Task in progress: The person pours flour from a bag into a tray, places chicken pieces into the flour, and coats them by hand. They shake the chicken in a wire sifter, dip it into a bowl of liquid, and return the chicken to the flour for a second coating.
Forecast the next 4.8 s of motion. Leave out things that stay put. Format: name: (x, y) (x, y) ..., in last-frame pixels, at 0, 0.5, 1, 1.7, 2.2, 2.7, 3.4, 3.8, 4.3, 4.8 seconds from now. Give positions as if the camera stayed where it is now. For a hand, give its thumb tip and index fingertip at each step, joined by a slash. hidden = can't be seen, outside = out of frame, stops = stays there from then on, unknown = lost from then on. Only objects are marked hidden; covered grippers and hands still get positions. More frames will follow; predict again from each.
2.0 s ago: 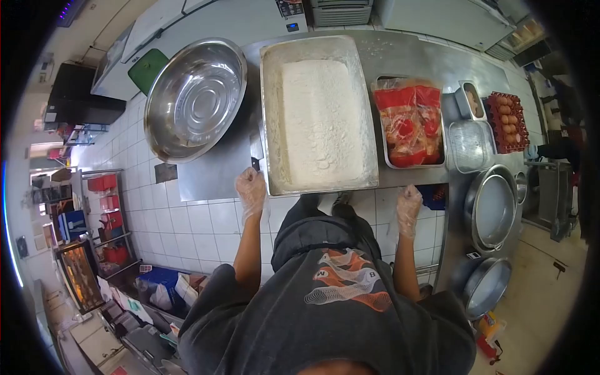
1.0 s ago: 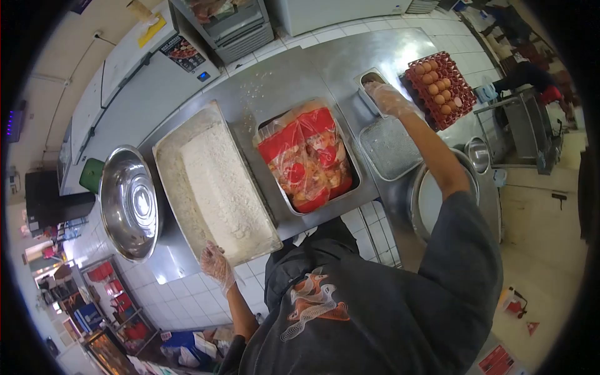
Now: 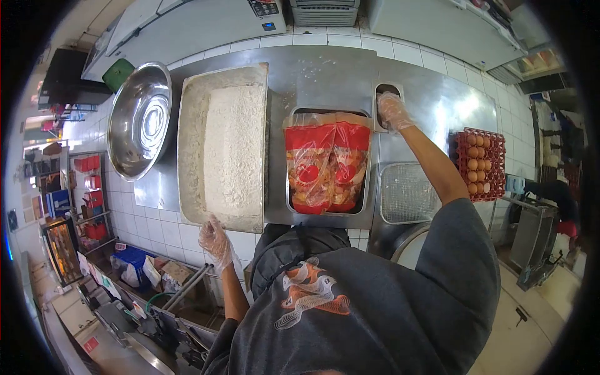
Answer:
handful of raw chicken pieces: (385, 101) (394, 98) (382, 75) (219, 102) (227, 91) (227, 106) (232, 109) stops
handful of raw chicken pieces: hidden hidden hidden hidden hidden hidden hidden (386, 103) (390, 105) (399, 85)
left hand: (213, 217)/(220, 225) (208, 212)/(216, 221) (206, 196)/(197, 186) (180, 111)/(186, 115) (192, 101)/(193, 99) (191, 95)/(193, 88) (199, 169)/(198, 160) (221, 197)/(222, 193) stops
right hand: (381, 106)/(382, 104) (392, 98)/(393, 89) (355, 78)/(362, 62) (178, 119)/(194, 106) (196, 109)/(204, 99) (189, 93)/(195, 91) (362, 97)/(367, 93) (383, 109)/(382, 105) (385, 106)/(385, 101) (393, 88)/(390, 78)

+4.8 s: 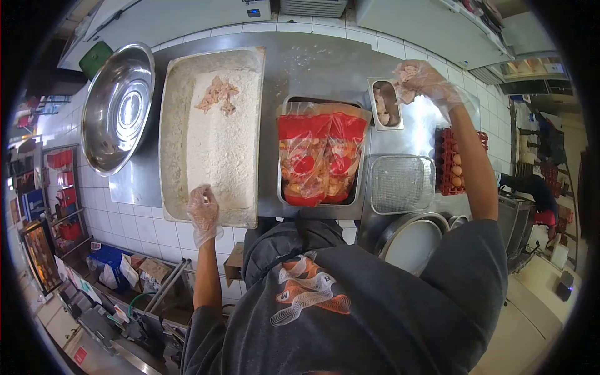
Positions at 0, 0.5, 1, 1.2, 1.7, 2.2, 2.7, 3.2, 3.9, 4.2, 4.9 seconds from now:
handful of raw chicken pieces: (406, 82) (210, 79) (195, 76) (184, 70) (197, 64) (171, 57) (224, 96) hidden hidden hidden hidden
left hand: (207, 190)/(208, 187) (202, 195)/(200, 192) (198, 198)/(195, 195) (197, 199)/(194, 196) (197, 199)/(194, 196) (198, 199)/(194, 194) (208, 203)/(208, 199) (216, 200)/(216, 197) stops
right hand: (401, 85)/(398, 75) (201, 89)/(198, 78) (185, 80)/(184, 71) (175, 76)/(178, 67) (185, 68)/(190, 57) (167, 70)/(166, 62) (320, 85)/(326, 76) (380, 108)/(377, 107) (392, 109)/(389, 104) (386, 111)/(380, 98) (380, 108)/(380, 108)

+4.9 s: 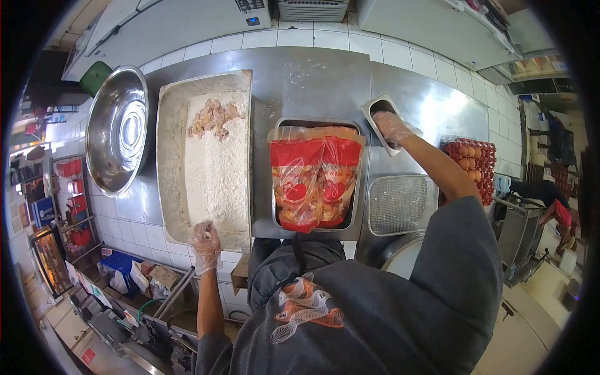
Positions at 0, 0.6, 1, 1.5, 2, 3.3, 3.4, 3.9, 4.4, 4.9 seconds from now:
right hand: (378, 127)/(378, 126) (389, 120)/(388, 110) (389, 122)/(389, 114) (393, 121)/(394, 115) (395, 120)/(396, 124) (387, 134)/(386, 130) (386, 134)/(385, 131) (396, 127)/(395, 123) (403, 125)/(403, 124) (404, 123)/(404, 120)

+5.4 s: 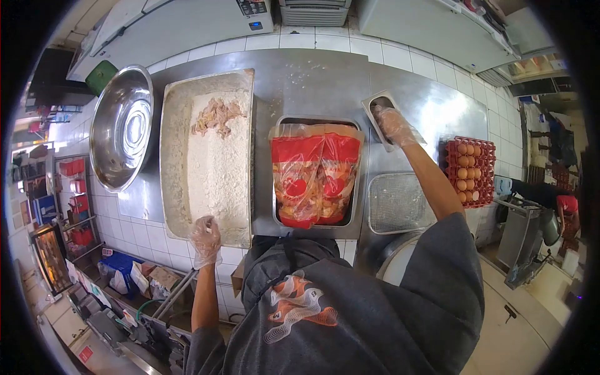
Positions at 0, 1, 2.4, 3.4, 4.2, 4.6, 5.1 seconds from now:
wire mesh sifter basket: (400, 202) (400, 202) (400, 202) (400, 202) (400, 202) (410, 189) (221, 215)
small raw chicken piece: hidden hidden (381, 111) (201, 126) hidden hidden hidden
left hand: (212, 222)/(211, 219) (210, 223)/(209, 220) (214, 222)/(213, 219) (207, 223)/(203, 216) (203, 203)/(200, 194) (207, 225)/(204, 217) (147, 214)/(140, 207)
right hand: (378, 116)/(377, 113) (387, 108)/(389, 101) (381, 114)/(383, 116) (195, 130)/(202, 116) (375, 225)/(366, 222) (374, 212)/(384, 212) (273, 206)/(284, 202)

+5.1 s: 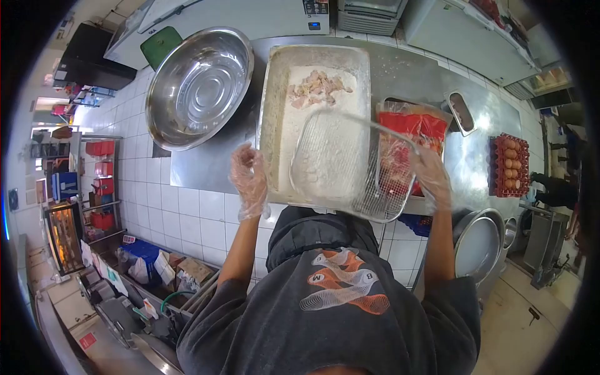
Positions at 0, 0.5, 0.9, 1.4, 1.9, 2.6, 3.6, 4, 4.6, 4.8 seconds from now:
wire mesh sifter basket: (352, 165) (319, 163) (313, 161) stops
handful of raw chicken pieces: (316, 90) (316, 90) (316, 90) (316, 90) (317, 74) (322, 74) (317, 81) (316, 71) (318, 78) (318, 79)
left hand: (258, 156)/(250, 146) (257, 136)/(254, 127) (304, 115)/(287, 106) (317, 103)/(301, 102) (312, 76)/(295, 83) (319, 72)/(316, 79) (314, 95)/(305, 102) (310, 78)/(300, 84) (308, 76)/(297, 85) (312, 71)/(310, 78)
right hand: (413, 154)/(417, 154) (360, 137)/(366, 137) (322, 97)/(335, 98) (327, 102)/(332, 106) (330, 74)/(336, 79) (323, 60)/(339, 70) (323, 95)/(329, 102) (324, 70)/(326, 80) (324, 69)/(328, 74) (325, 74)/(321, 74)

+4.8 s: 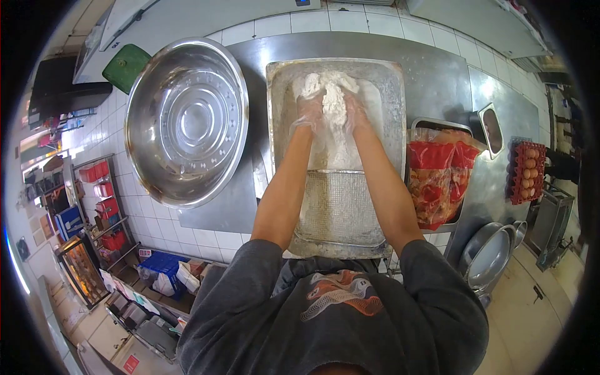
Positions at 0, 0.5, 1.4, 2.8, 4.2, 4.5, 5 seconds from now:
left hand: (325, 87)/(321, 92) (330, 95)/(313, 100) (333, 82)/(311, 78) (329, 115)/(303, 118) (339, 98)/(309, 93) (328, 96)/(311, 100) (332, 104)/(325, 98)
right hand: (341, 89)/(334, 86) (351, 94)/(350, 91) (344, 84)/(352, 85) (357, 114)/(378, 105) (341, 96)/(353, 88) (344, 89)/(344, 88) (349, 99)/(347, 95)

